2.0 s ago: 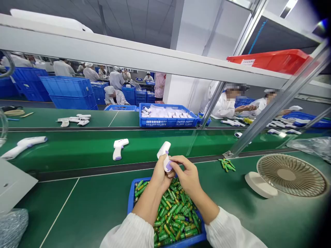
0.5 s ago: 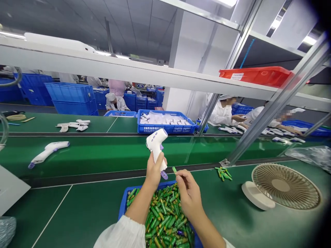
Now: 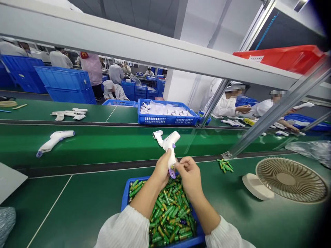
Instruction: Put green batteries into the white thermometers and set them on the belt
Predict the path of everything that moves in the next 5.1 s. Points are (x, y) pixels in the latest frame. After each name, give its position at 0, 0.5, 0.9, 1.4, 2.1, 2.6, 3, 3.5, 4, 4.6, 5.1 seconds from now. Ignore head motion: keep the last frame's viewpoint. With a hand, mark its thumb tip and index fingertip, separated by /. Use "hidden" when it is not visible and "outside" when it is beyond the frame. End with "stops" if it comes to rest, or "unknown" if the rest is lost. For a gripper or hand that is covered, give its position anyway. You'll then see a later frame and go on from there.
white thermometer with purple trim: (171, 148) (145, 151) (150, 148) (157, 149) (163, 159) (171, 157) (171, 156) (153, 135) (177, 135) stops
white thermometer with purple trim: (55, 141) (55, 141) (55, 141) (55, 141) (55, 141) (55, 141) (55, 141) (55, 141) (132, 129) (182, 143) (170, 146)
left hand: (169, 147)/(173, 154) (155, 145)/(160, 151) (160, 145)/(164, 151) (165, 149)/(169, 157) (165, 153)/(169, 161) (162, 154)/(167, 162) (163, 153)/(168, 161) (154, 138)/(150, 141) (130, 132)/(130, 136) (166, 143)/(168, 149) (167, 144)/(169, 151)
right hand: (177, 163)/(181, 167) (173, 184)/(171, 185) (171, 164)/(171, 167) (168, 164)/(167, 157) (171, 162)/(168, 160) (168, 164)/(166, 163) (170, 162)/(167, 160) (180, 166)/(175, 166) (155, 197)/(155, 183) (178, 183)/(174, 180) (174, 175)/(173, 175)

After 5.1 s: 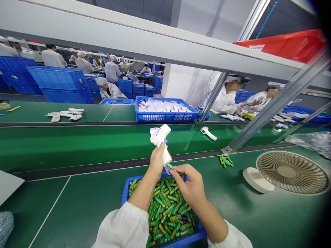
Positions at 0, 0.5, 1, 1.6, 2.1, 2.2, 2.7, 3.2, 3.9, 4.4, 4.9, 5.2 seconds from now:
white thermometer with purple trim: hidden (154, 149) (152, 144) (167, 146) (164, 145) (165, 146) (161, 149) (143, 136) (191, 133) stops
white thermometer with purple trim: hidden hidden hidden (15, 137) (15, 137) (15, 137) (15, 137) (15, 137) (85, 121) (168, 102) (182, 140) (189, 146)
green battery: hidden hidden (170, 162) (173, 169) (173, 165) (171, 165) hidden hidden hidden hidden hidden hidden
left hand: (165, 141)/(168, 147) (158, 143)/(164, 148) (161, 141)/(166, 148) (173, 145)/(173, 153) (171, 144)/(171, 151) (168, 144)/(171, 152) (165, 148)/(169, 156) (146, 136)/(145, 137) unknown
right hand: (172, 172)/(172, 172) (168, 178)/(171, 182) (173, 166)/(171, 164) (171, 167)/(178, 180) (172, 164)/(179, 164) (175, 164)/(179, 161) (171, 160)/(170, 159) (165, 179)/(164, 181) (164, 181)/(159, 180) (171, 168)/(170, 163) (172, 170)/(172, 167) (186, 161)/(185, 163)

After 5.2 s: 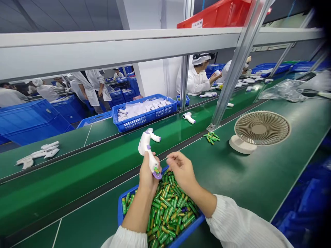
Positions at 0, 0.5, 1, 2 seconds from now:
white thermometer with purple trim: (148, 152) (135, 157) (132, 157) (139, 155)
left hand: (146, 151)/(154, 155) (139, 153)/(146, 155) (138, 153)/(144, 155) (145, 151)/(152, 155)
right hand: (167, 159)/(168, 160) (169, 171)/(169, 172) (158, 182)/(158, 180) (152, 170)/(146, 165)

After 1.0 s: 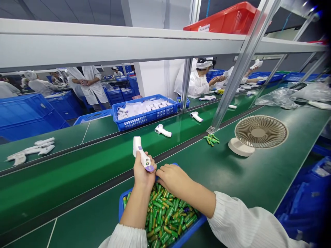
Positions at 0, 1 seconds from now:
left hand: (140, 151)/(147, 153) (148, 150)/(155, 154)
right hand: (159, 181)/(160, 179) (156, 168)/(150, 163)

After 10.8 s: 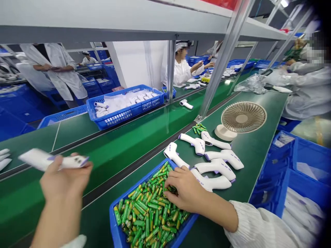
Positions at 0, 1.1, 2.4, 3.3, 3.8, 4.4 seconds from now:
white thermometer with purple trim: (52, 161) (120, 169) (129, 168) (94, 156) stops
white thermometer with purple trim: (175, 156) (175, 156) (175, 156) (173, 157) (128, 145) (145, 145)
left hand: (73, 157)/(74, 155) (117, 163)/(126, 163) (134, 159)/(143, 164) unknown
right hand: (165, 194)/(169, 193) (155, 185)/(152, 186) (145, 184)/(140, 174) (179, 164)/(182, 161) (165, 185)/(161, 185) (156, 169)/(149, 161)

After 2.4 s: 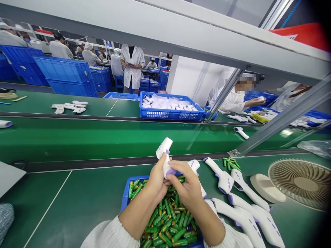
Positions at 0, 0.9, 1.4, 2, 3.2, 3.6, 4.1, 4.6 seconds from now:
white thermometer with purple trim: (165, 155) (149, 132) stops
white thermometer with purple trim: (195, 172) (192, 172) (164, 138) (177, 146) (172, 147) (173, 151) (169, 147) (173, 147)
green battery: hidden hidden hidden (191, 159) (179, 166) hidden hidden hidden
right hand: (170, 176)/(170, 166) (197, 182)/(200, 182) (183, 191)/(179, 188) (183, 171)/(180, 160) (184, 170)/(181, 166) (186, 173)/(178, 166) (181, 176)/(179, 175) (185, 160)/(182, 154)

